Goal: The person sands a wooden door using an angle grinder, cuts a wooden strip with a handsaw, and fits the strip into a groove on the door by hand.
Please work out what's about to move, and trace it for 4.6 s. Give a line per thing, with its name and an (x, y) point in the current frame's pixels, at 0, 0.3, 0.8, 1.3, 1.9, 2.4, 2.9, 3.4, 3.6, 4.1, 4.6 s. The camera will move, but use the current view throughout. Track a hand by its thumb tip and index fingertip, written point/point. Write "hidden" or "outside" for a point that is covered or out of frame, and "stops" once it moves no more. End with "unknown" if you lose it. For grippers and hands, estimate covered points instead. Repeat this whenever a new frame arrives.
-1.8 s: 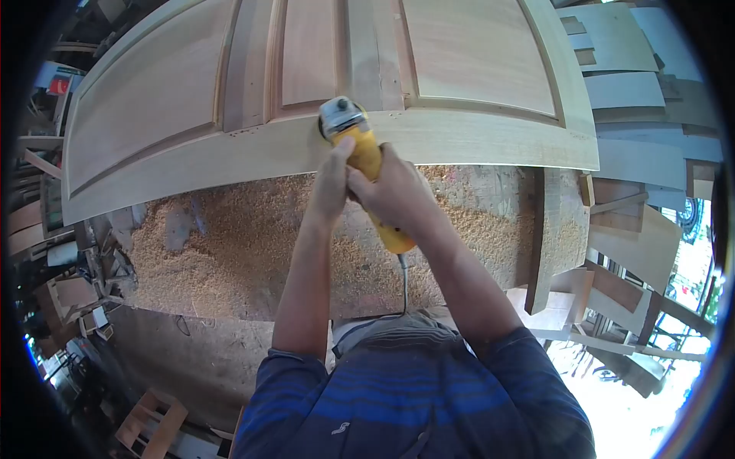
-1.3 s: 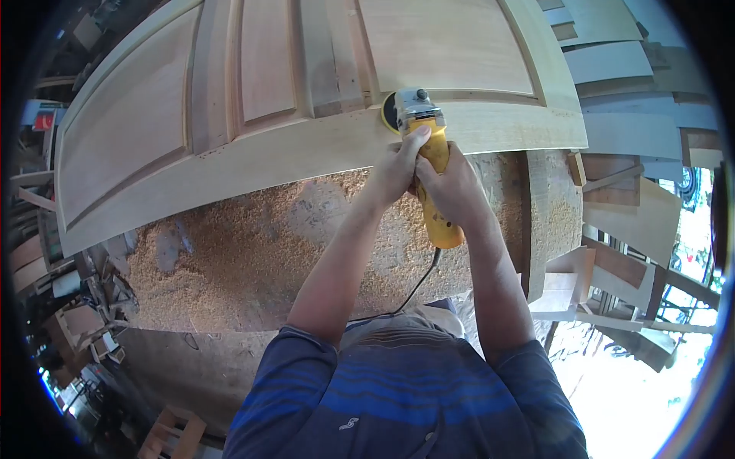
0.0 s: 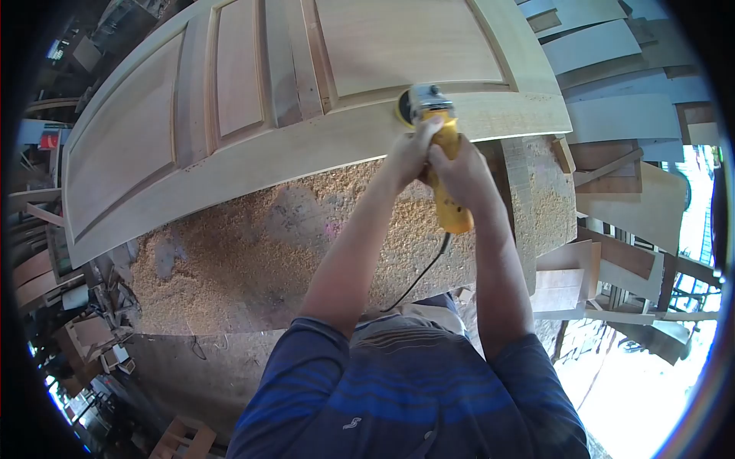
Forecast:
yellow angle grinder: (441, 155) (441, 158) (433, 144) (541, 136) (583, 138) (535, 150) (586, 160) (534, 172) (468, 185) (262, 226) (233, 223)
left hand: (437, 118)/(445, 140) (433, 120)/(441, 143) (418, 113)/(427, 119) (541, 106)/(535, 132) (591, 115)/(582, 135) (531, 125)/(525, 130) (592, 138)/(583, 154) (539, 144)/(533, 159) (464, 154)/(466, 161) (247, 227)/(254, 212) (268, 294)/(218, 263)
right hand: (433, 147)/(449, 148) (432, 152)/(443, 152) (430, 145)/(449, 145) (540, 130)/(542, 135) (585, 131)/(580, 134) (541, 152)/(540, 151) (590, 154)/(584, 155) (536, 167)/(535, 166) (464, 186)/(475, 180) (242, 229)/(273, 209) (212, 212)/(241, 203)

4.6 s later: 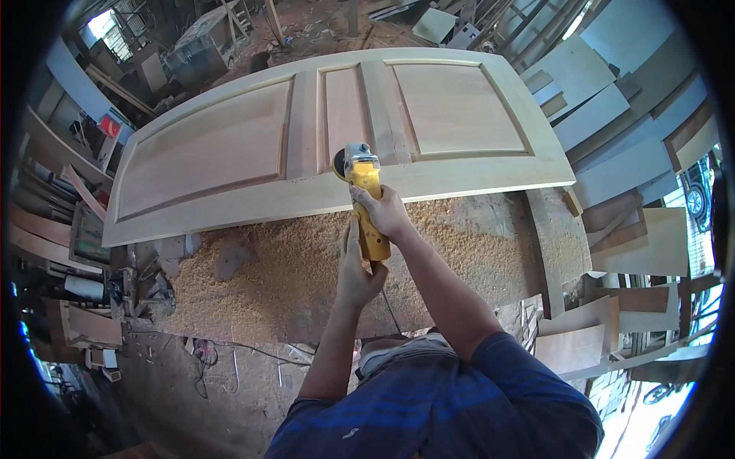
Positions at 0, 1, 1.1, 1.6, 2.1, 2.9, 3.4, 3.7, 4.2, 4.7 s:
yellow angle grinder: (366, 200) (319, 255) (319, 256) (335, 235) (330, 242) (332, 268) (368, 250) (393, 251) (399, 259) (394, 275)
left hand: (377, 260)/(353, 219) (340, 257)/(332, 247) (341, 259)/(330, 250) (361, 237)/(346, 230) (355, 248)/(343, 236) (355, 282)/(344, 267) (381, 284)/(357, 259) (398, 282)/(381, 256) (397, 295)/(379, 271) (353, 387)/(338, 377)
right hand: (353, 187)/(362, 197) (387, 200)/(393, 173) (386, 186)/(391, 159) (382, 187)/(388, 158) (436, 182)/(451, 158) (389, 256)/(390, 249) (401, 261)/(404, 256) (407, 267)/(412, 247) (397, 293)/(407, 260) (363, 334)/(357, 318)

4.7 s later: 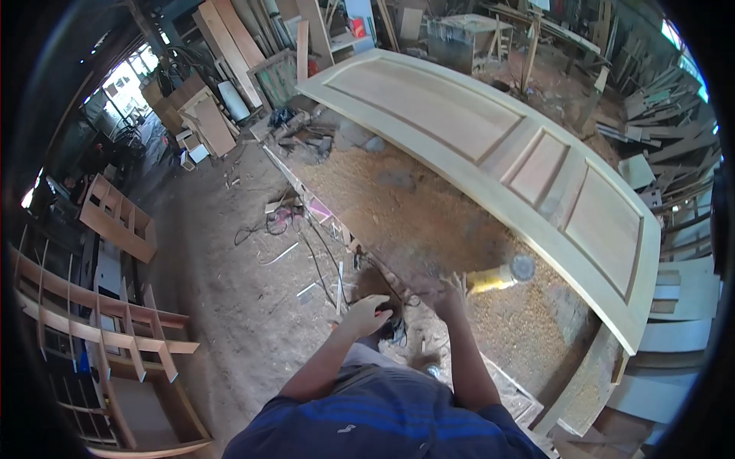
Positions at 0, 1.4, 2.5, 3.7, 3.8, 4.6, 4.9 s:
small hammer: hidden (318, 146) (229, 103) (318, 49) (324, 48) (341, 53) (341, 52)
black plastic bag: (281, 117) (281, 117) (286, 115) (294, 141) (294, 138) (325, 69) (336, 62)
left hand: (390, 313)/(387, 299) (222, 152)/(224, 150) (228, 105)/(231, 105) (316, 50)/(317, 52) (322, 49)/(324, 51) (337, 53)/(339, 55) (336, 53)/(340, 54)
right hand: (434, 292)/(442, 280) (311, 146)/(313, 147) (280, 112)/(285, 112) (299, 138)/(298, 141) (300, 136)/(298, 139) (328, 63)/(331, 66) (336, 58)/(340, 58)

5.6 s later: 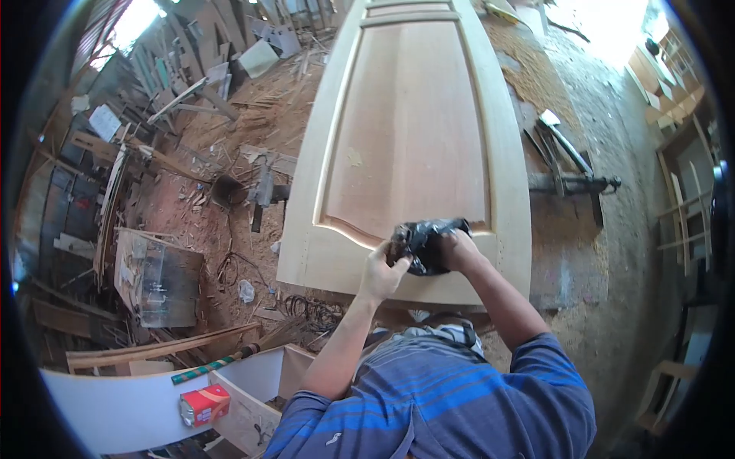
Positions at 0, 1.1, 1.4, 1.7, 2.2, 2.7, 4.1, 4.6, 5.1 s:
small hammer: (395, 247) (270, 254) (219, 261) (195, 250) (188, 240) (197, 238) (194, 215) (196, 205) (201, 201)
black plastic bag: (428, 244) (411, 231) (399, 226) (413, 224) (405, 225) stops
left hand: (408, 257)/(406, 247) (276, 261)/(278, 263) (221, 268)/(223, 267) (199, 254)/(201, 254) (191, 244)/(192, 246) (200, 242)/(201, 243) (199, 211)/(206, 206) (203, 209)/(205, 202) (205, 202)/(210, 201)
right hand: (432, 251)/(425, 241) (418, 228)/(412, 220) (397, 238)/(399, 231) (415, 234)/(423, 231) (399, 228)/(404, 225) (391, 236)/(399, 234) (203, 205)/(204, 200) stops

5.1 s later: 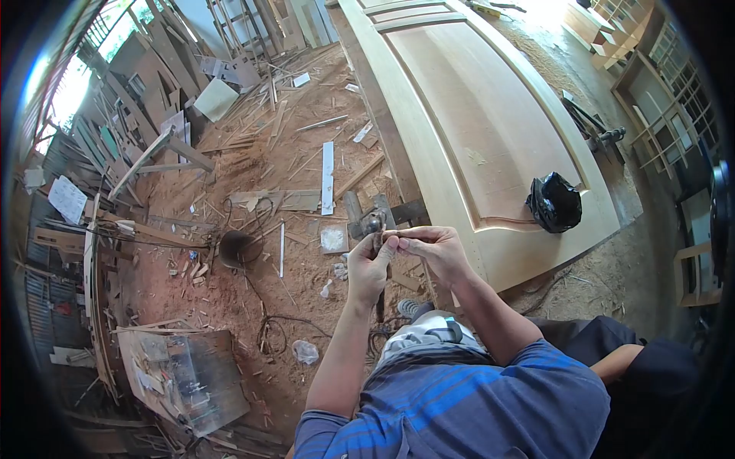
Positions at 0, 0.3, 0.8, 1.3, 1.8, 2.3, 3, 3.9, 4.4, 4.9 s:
small hammer: (378, 243) (374, 240) (372, 240) (337, 269) (276, 265) (250, 187) (262, 85) (312, 40) (296, 44) (222, 87)
small bunch of nails: (392, 233) (389, 229) (390, 230) (349, 261) (277, 261) (256, 168) (262, 73) (374, 20) (365, 11) hidden
left hand: (394, 241)/(396, 238) (389, 232)/(393, 233) (388, 231)/(391, 231) (355, 261)/(359, 260) (291, 262)/(293, 257) (258, 175)/(260, 177) (271, 80)/(272, 82) (320, 38)/(322, 39) (301, 41)/(304, 45) (222, 83)/(227, 90)
right hand: (403, 240)/(396, 232) (401, 236)/(396, 227) (402, 235)/(400, 227) (364, 255)/(364, 249) (294, 256)/(294, 252) (268, 183)/(274, 176) (263, 91)/(276, 76) (379, 22)/(379, 22) (349, 24)/(351, 22) (223, 84)/(223, 87)

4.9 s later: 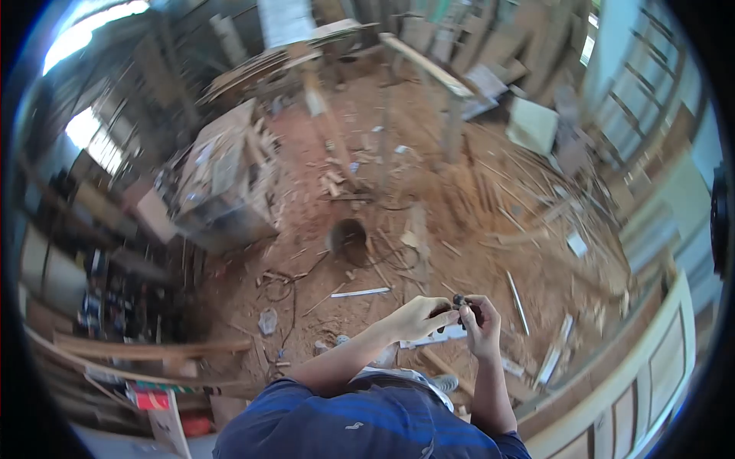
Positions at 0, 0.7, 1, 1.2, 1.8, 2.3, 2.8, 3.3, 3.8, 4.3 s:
small hammer: (455, 308) (224, 232) (206, 199) (208, 174) (235, 113) (251, 86) (279, 59) (300, 41) (319, 30) (329, 25)
left hand: (456, 314)/(450, 318) (221, 227)/(225, 234) (189, 185)/(197, 191) (194, 163)/(202, 163) (231, 110)/(233, 110) (250, 85)/(250, 84) (276, 58)/(277, 57) (295, 41)/(296, 41) (314, 33)/(314, 34) (329, 29)/(327, 30)
right hand: (461, 308)/(461, 301) (223, 239)/(227, 227) (216, 211)/(221, 208) (220, 182)/(227, 180) (238, 116)/(244, 116) (252, 87)/(254, 88) (281, 60)/(285, 61) (300, 41)/(302, 43) (318, 30)/(319, 32) (326, 26)/(326, 27)

